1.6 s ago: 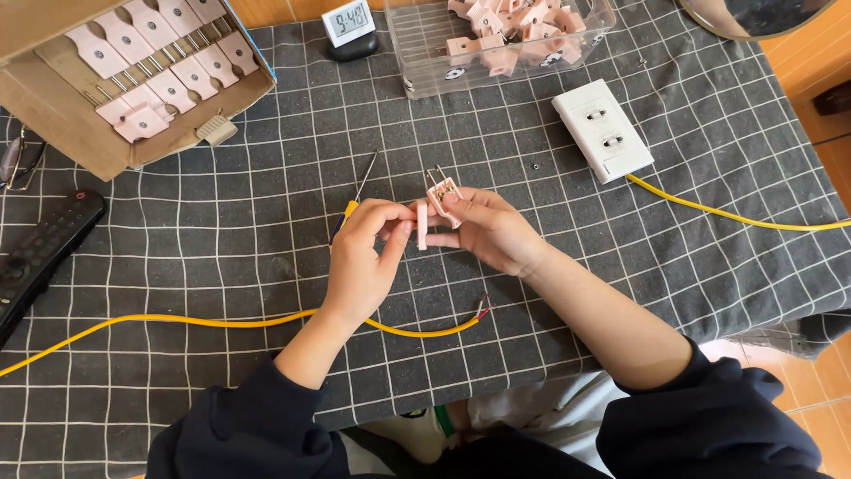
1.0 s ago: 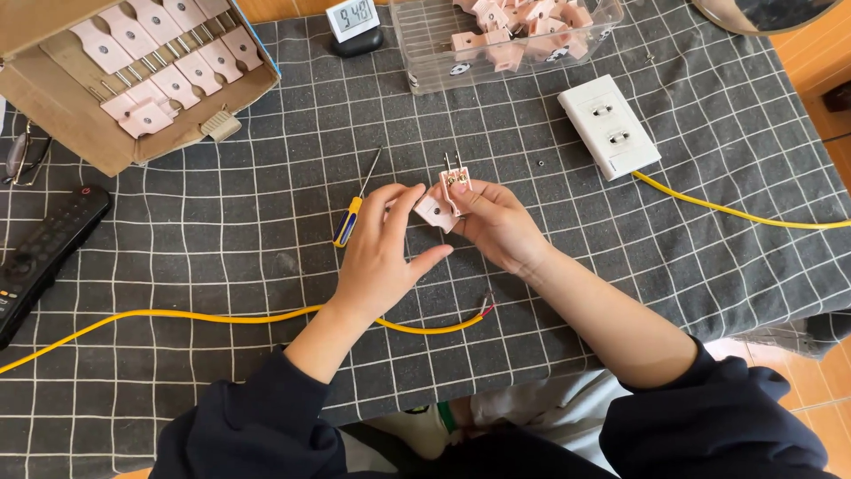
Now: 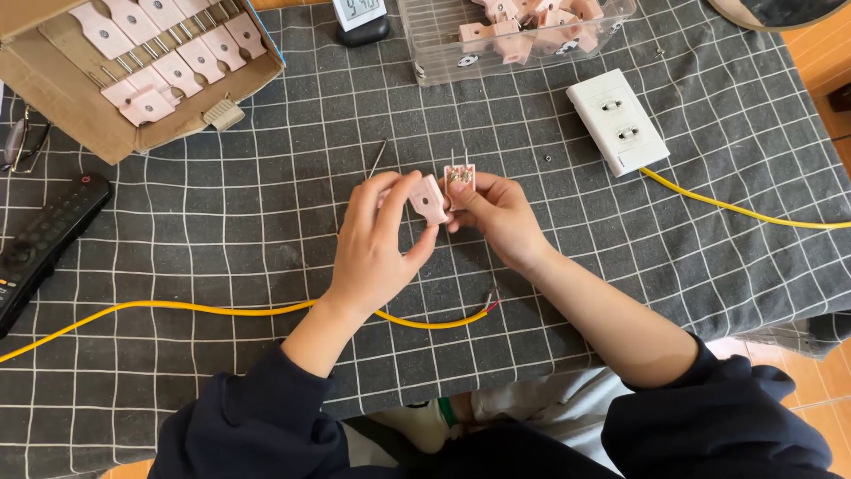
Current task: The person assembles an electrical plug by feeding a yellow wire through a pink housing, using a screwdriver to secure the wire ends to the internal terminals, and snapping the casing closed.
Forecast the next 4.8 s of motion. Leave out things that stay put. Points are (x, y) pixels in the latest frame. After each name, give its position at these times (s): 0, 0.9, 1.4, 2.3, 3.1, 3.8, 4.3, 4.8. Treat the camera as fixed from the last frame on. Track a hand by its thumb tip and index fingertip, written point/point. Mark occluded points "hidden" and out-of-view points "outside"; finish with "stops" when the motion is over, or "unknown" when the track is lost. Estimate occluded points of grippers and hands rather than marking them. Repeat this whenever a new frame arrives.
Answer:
pink plug body with metal prongs: (460, 182) (442, 199) (506, 165) (503, 150) (455, 178) (433, 196) (430, 201) (484, 155)
pink plug cover: (428, 201) (446, 199) (467, 181) (503, 150) (457, 181) (436, 200) (433, 205) (484, 158)
tiny metal nut: (548, 158) (548, 158) (548, 158) (548, 158) (436, 214) hidden hidden hidden
left hand: (429, 222)/(418, 177) (441, 232)/(440, 193) (428, 223)/(434, 193) (423, 226)/(428, 197) (430, 218)/(431, 216) (413, 206)/(406, 188) (423, 213)/(409, 183) (359, 227)/(344, 177)
right hand: (452, 179)/(439, 188) (429, 212)/(423, 217) (500, 180)/(523, 177) (500, 148)/(486, 147) (448, 191)/(441, 168) (434, 216)/(426, 182) (431, 225)/(426, 193) (475, 166)/(469, 154)

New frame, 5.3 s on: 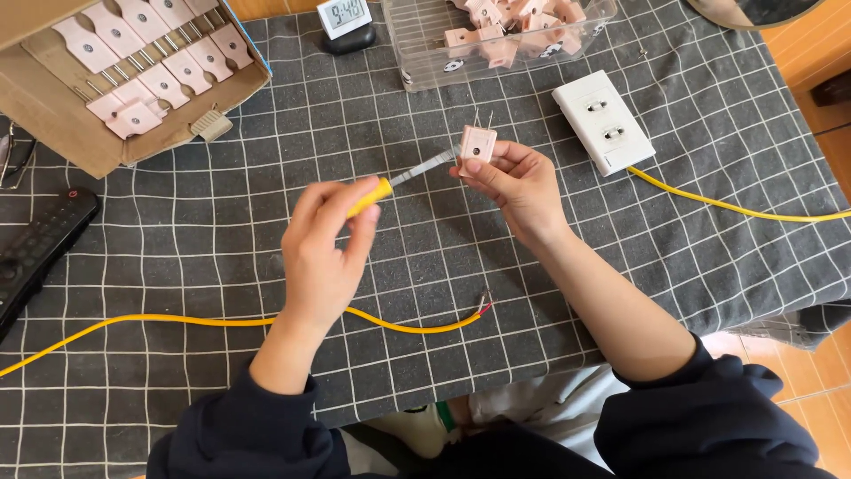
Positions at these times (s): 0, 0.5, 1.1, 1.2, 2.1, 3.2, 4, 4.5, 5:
pink plug body with metal prongs: (477, 146) (465, 158) (466, 162) (469, 162) (470, 164) (462, 169) stops
pink plug cover: (476, 149) (464, 161) (459, 166) (461, 166) (463, 168) stops
yellow and blue screwdriver: (383, 189) (390, 208) (397, 210) (392, 206) (393, 210) (397, 205) stops
left hand: (366, 205)/(376, 180) (388, 215)/(383, 200) (407, 222)/(402, 202) (382, 208)/(377, 191) (380, 212)/(386, 205) (385, 214)/(408, 213) (390, 210)/(394, 197) stops
right hand: (465, 162)/(469, 150) (452, 179)/(462, 168) (453, 183)/(472, 168) (454, 182)/(476, 168) (454, 183)/(479, 171) (446, 186)/(470, 174) (454, 180)/(475, 169) (450, 185)/(469, 176) (454, 186)/(472, 176)

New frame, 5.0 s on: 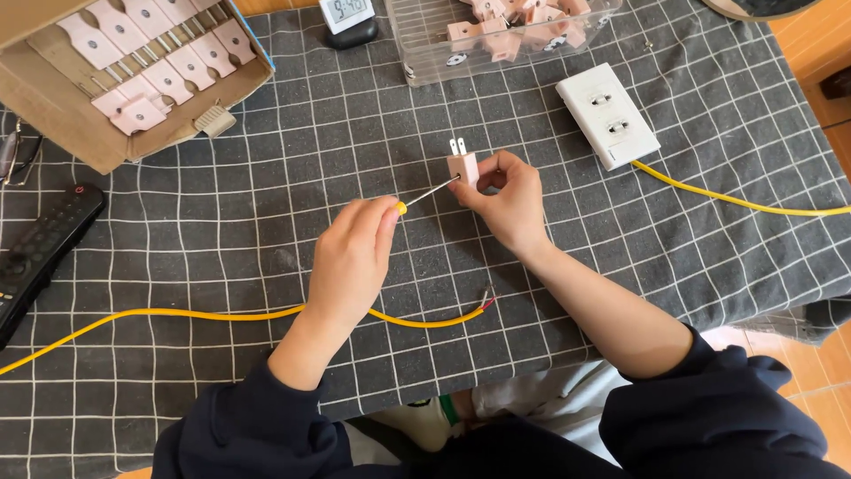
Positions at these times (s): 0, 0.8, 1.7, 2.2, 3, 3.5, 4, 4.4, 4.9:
pink plug body with metal prongs: (465, 168) (473, 159) (488, 131) (485, 135) (475, 155) (503, 123) (412, 185) (229, 110) hidden
pink plug cover: (459, 172) (465, 162) (488, 135) (485, 141) (469, 160) (502, 127) (413, 190) (229, 114) hidden
yellow and blue screwdriver: (400, 208) (399, 211) (404, 203) (413, 217) (400, 208) (403, 206) (376, 215) (376, 215) (399, 190)
left hand: (393, 213)/(396, 201) (409, 219)/(400, 191) (400, 225)/(404, 201) (406, 229)/(427, 232) (401, 221)/(401, 199) (404, 215)/(401, 203) (415, 205)/(405, 184) (212, 127)/(217, 108) (36, 102)/(51, 100)
right hand: (455, 185)/(473, 176) (459, 176)/(484, 167) (474, 150)/(482, 137) (475, 158)/(486, 145) (463, 173)/(487, 160) (482, 140)/(495, 129) (409, 204)/(402, 183) (408, 214)/(401, 174) (439, 200)/(443, 197)

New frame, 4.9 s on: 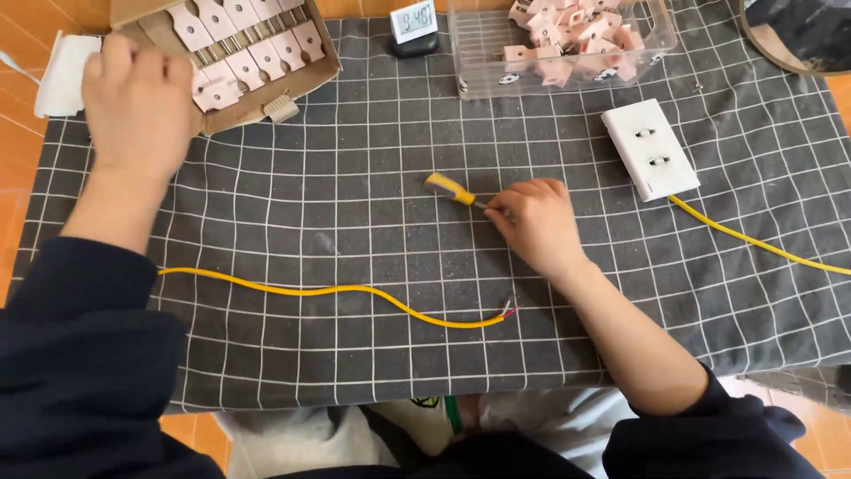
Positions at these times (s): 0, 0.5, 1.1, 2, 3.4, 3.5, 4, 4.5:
yellow and blue screwdriver: (465, 197) (579, 164) (604, 153) stops
blue cardboard box of plugs: (229, 53) (229, 53) (229, 53) (217, 62) (445, 181) (444, 181) (449, 180) (458, 171)
left hand: (153, 76)/(166, 76) (196, 78)/(193, 83) (206, 78)/(200, 69) (115, 88)/(123, 95) (336, 196)/(342, 186) (308, 170)/(346, 176) (358, 158)/(350, 118) (355, 146)/(368, 116)
right hand: (490, 213)/(494, 210) (580, 197)/(578, 184) (589, 195)/(596, 164) (567, 186)/(601, 152) (508, 192)/(539, 111) (508, 192)/(540, 112) (522, 196)/(548, 111) (571, 161)/(547, 107)

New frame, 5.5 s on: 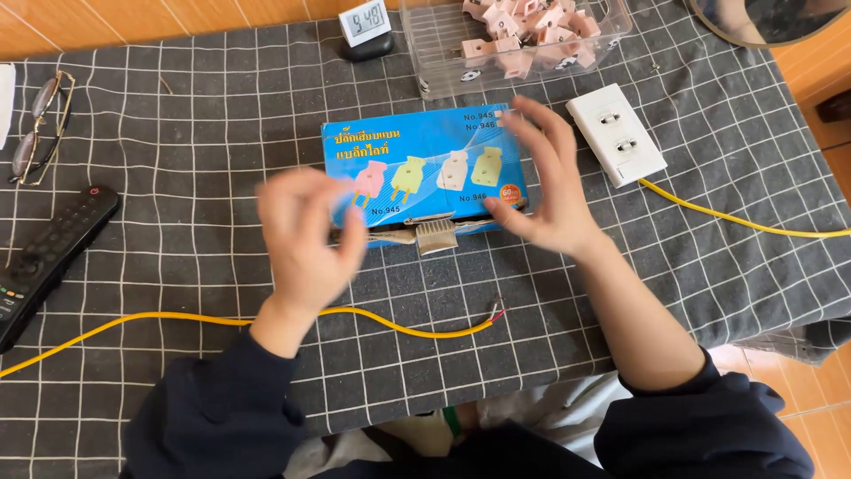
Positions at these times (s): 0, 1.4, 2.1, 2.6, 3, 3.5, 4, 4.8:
left hand: (351, 206)/(354, 189) (417, 236)/(424, 237) (421, 240)/(427, 239) (412, 230)/(424, 234) (410, 226)/(415, 226) (405, 223)/(410, 226) (408, 226)/(413, 225) (349, 187)/(313, 142)
right hand: (482, 195)/(500, 115) (441, 225)/(441, 222) (441, 215)/(439, 216) (433, 204)/(437, 205) (436, 222)/(437, 217) (438, 217)/(439, 214) (435, 219)/(436, 220) (455, 229)/(532, 99)

